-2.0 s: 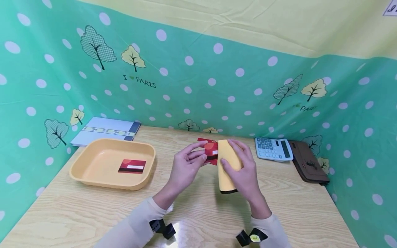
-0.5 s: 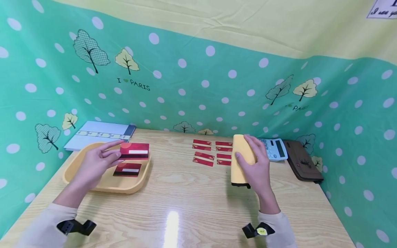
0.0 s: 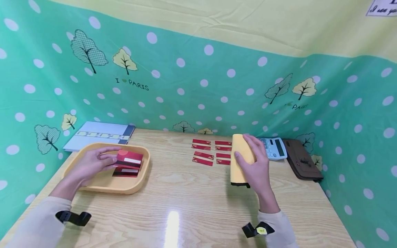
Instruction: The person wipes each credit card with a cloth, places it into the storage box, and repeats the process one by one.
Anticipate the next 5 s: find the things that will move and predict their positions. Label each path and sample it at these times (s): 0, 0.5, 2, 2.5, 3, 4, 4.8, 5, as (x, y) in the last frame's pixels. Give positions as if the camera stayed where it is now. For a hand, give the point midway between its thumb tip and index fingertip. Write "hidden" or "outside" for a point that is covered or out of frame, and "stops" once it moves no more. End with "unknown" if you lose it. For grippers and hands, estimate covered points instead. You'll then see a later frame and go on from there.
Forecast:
yellow cloth with black trim: (240, 160) (240, 159) (241, 159) (241, 159) (248, 161) (254, 164) stops
left hand: (114, 154) (113, 156) (111, 154) (112, 156) (129, 149) (194, 156) stops
right hand: (238, 144) (238, 144) (239, 144) (238, 144) (245, 145) (250, 149) stops

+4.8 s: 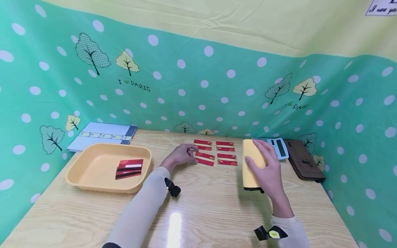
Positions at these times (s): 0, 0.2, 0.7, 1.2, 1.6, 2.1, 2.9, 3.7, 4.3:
yellow cloth with black trim: (252, 165) (253, 165) (253, 164) (253, 164) (249, 164) (238, 159) (229, 162) (224, 164) (217, 168)
red credit card: (205, 158) (205, 159) (204, 157) (204, 156) (203, 150) (199, 144) (204, 145) (210, 148) (212, 150)
left hand: (195, 157) (196, 157) (194, 157) (194, 155) (192, 149) (187, 143) (191, 144) (200, 149) (202, 151)
right hand: (249, 150) (250, 149) (250, 150) (250, 149) (245, 149) (233, 143) (224, 148) (218, 150) (211, 154)

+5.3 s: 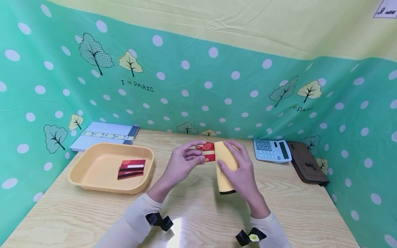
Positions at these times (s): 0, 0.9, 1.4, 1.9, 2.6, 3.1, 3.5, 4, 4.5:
yellow cloth with black trim: (226, 167) (234, 165) (236, 164) (237, 164) (238, 164) (238, 163) (237, 163) (238, 164) (234, 165)
red credit card: (213, 152) (207, 146) (207, 147) (206, 147) (208, 151) (206, 147) (205, 147) (205, 146) (209, 149)
left hand: (203, 152) (192, 144) (194, 146) (193, 149) (195, 150) (192, 145) (191, 144) (191, 143) (195, 147)
right hand: (219, 153) (229, 149) (231, 148) (232, 148) (233, 148) (233, 147) (233, 148) (233, 148) (229, 149)

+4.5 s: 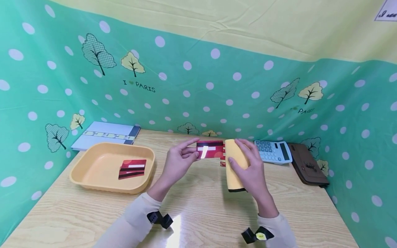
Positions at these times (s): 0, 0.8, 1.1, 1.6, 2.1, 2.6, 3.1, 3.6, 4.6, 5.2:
yellow cloth with black trim: (235, 165) (233, 167) (231, 167) (227, 170) (221, 171) (219, 173) (223, 171) (230, 168) (236, 165) (240, 164)
red credit card: (210, 149) (213, 152) (214, 152) (215, 153) (216, 155) (216, 155) (216, 155) (215, 155) (211, 152) (196, 152)
left hand: (196, 147) (200, 150) (201, 150) (204, 151) (206, 153) (206, 154) (205, 154) (203, 154) (197, 148) (180, 148)
right hand: (231, 150) (227, 152) (225, 153) (220, 155) (214, 158) (213, 159) (216, 157) (224, 153) (232, 150) (235, 149)

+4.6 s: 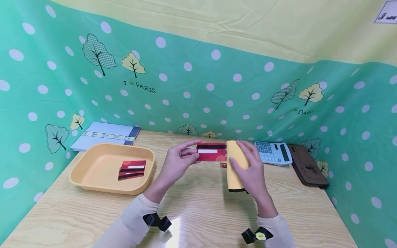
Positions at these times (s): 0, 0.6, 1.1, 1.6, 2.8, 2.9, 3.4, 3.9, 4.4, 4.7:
yellow cloth with black trim: (236, 166) (240, 165) (240, 166) (240, 165) (241, 165) (241, 165) (242, 165) (244, 164) (245, 164) (248, 164)
red credit card: (212, 152) (197, 153) (159, 147) (140, 150) (132, 158) (132, 159) (134, 160) (138, 166) stops
left hand: (197, 149) (180, 149) (142, 142) (121, 145) (116, 154) (117, 154) (118, 155) (117, 155) (144, 150) (175, 152)
right hand: (232, 151) (236, 150) (235, 150) (235, 150) (236, 150) (236, 149) (238, 149) (239, 148) (241, 148) (244, 148)

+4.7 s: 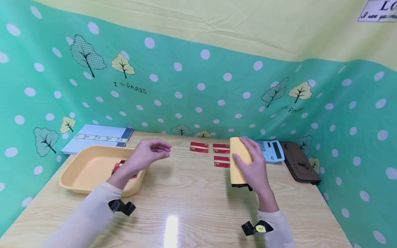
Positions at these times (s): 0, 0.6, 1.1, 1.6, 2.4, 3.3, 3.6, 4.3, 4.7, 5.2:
yellow cloth with black trim: (239, 162) (254, 160) (261, 159) (266, 158) (269, 158) (266, 159) (263, 159) (243, 163) (232, 166) (227, 167)
red credit card: (223, 161) (223, 161) (223, 161) (223, 161) (223, 160) (220, 158) (220, 154) (203, 151) stops
left hand: (166, 152) (202, 154) (212, 159) (215, 161) (214, 162) (210, 157) (209, 153) (194, 150) stops
right hand: (235, 146) (252, 144) (260, 143) (265, 142) (269, 142) (266, 142) (262, 143) (238, 147) (227, 151) (221, 152)

